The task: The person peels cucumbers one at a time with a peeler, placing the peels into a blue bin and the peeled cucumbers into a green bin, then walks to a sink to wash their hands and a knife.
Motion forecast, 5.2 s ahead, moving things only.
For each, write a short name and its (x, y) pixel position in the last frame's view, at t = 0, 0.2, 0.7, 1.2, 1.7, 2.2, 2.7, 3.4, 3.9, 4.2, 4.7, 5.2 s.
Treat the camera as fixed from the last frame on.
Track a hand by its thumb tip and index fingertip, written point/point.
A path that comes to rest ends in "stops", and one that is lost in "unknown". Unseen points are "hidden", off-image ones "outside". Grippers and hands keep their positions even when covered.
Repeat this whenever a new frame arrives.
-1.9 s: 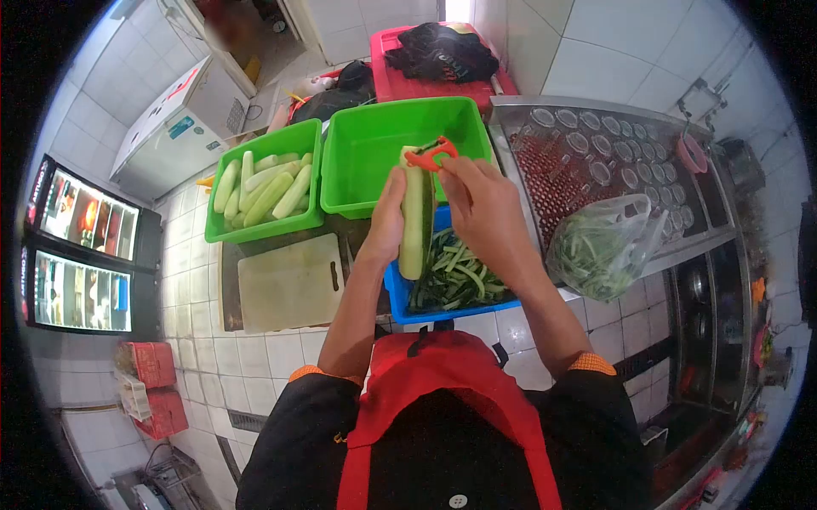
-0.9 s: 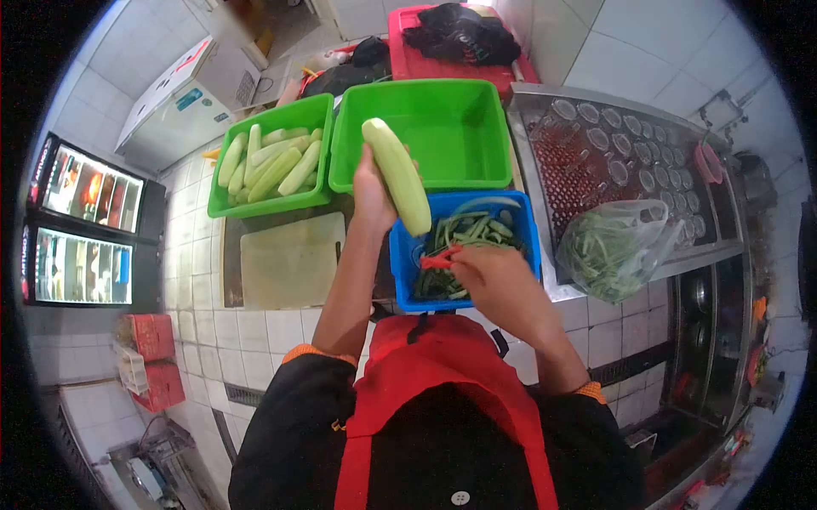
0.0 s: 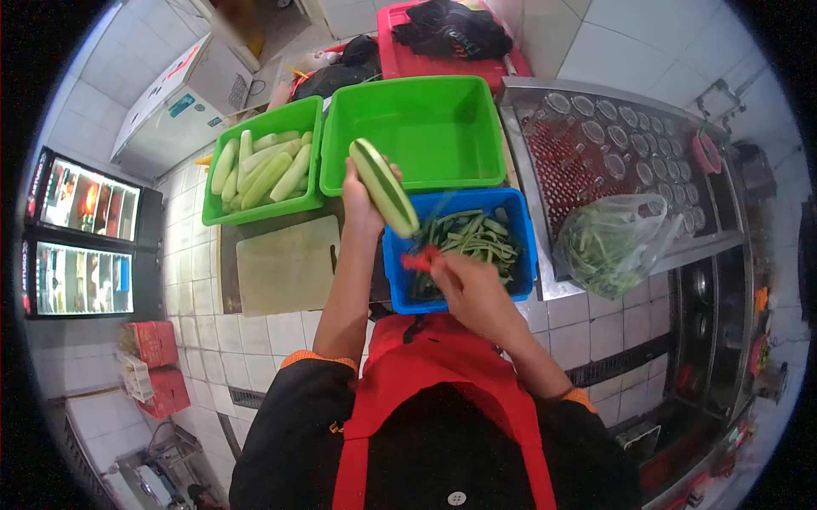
cucumber: (384, 187) (396, 191) (377, 186) (410, 200) (425, 205) (384, 192) (410, 203) (401, 205) (379, 197) (403, 216) (384, 201) (362, 183)
red vegetable peeler: (421, 260) (438, 226) (417, 232) (424, 180) (456, 179) (421, 242) (426, 145) (435, 204) (443, 255) (426, 154) (407, 211) (473, 237)
left hand: (352, 151)/(385, 148) (363, 151)/(399, 152) (341, 150)/(381, 150) (379, 151)/(413, 153) (406, 148)/(435, 161) (351, 147)/(384, 146) (379, 151)/(410, 147) (365, 149)/(398, 159) (342, 144)/(378, 152) (381, 152)/(414, 166) (353, 142)/(387, 151) (318, 142)/(349, 139)
right hand: (437, 266)/(442, 264) (457, 236)/(461, 235) (431, 240)/(437, 239) (442, 200)/(445, 194) (474, 196)/(478, 190) (438, 259)/(442, 258) (444, 171)/(447, 162) (451, 218)/(454, 212) (461, 263)/(462, 259) (446, 176)/(446, 166) (425, 228)/(427, 221) (494, 245)/(491, 239)

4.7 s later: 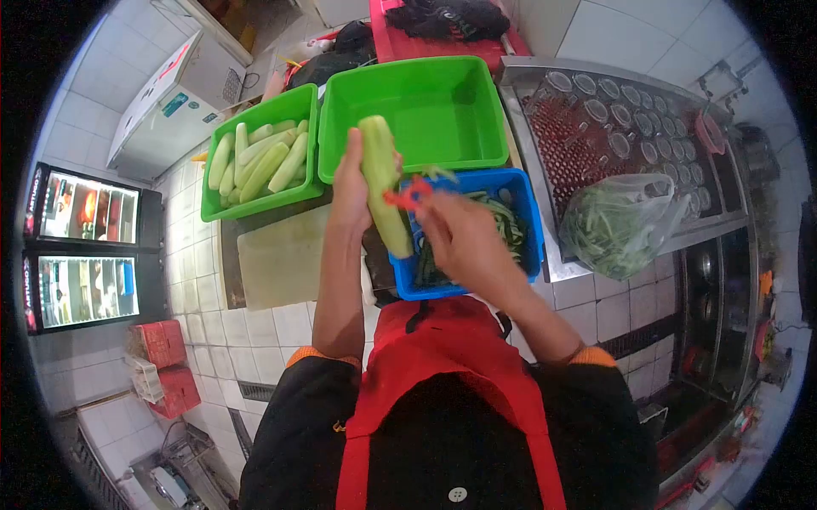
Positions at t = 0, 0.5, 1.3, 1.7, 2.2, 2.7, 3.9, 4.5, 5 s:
cucumber: (384, 186) (360, 169) (254, 162) (254, 162) (254, 162) hidden hidden hidden hidden
red vegetable peeler: (408, 195) (478, 220) (497, 249) (492, 233) (478, 240) stops
left hand: (349, 127)/(385, 134) (313, 130)/(345, 125) (227, 152)/(238, 150) (303, 151)/(354, 145) (588, 231)/(624, 264) (554, 350)/(554, 315) (691, 307)/(680, 306) (579, 350)/(572, 357) (573, 396)/(577, 395)
right hand: (428, 212)/(430, 205) (500, 228)/(497, 222) (500, 253)/(504, 251) (492, 252)/(503, 242) (583, 363)/(587, 358) (620, 407)/(621, 404) (692, 343)/(689, 344) (611, 305)/(606, 300) (354, 295)/(347, 282)

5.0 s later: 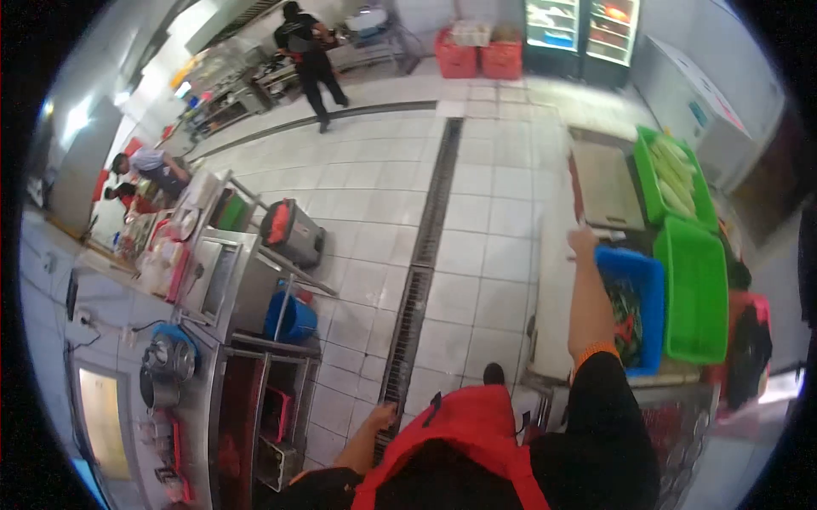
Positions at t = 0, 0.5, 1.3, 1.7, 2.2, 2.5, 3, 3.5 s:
white-handled knife: (609, 235) (613, 223) outside outside hidden outside outside outside
left hand: (395, 402)/(394, 407) (409, 447)/(411, 449) (392, 432)/(392, 433) (422, 485)/(419, 481) unknown
right hand: (571, 229)/(579, 228) (580, 216)/(588, 216) outside outside outside outside outside outside

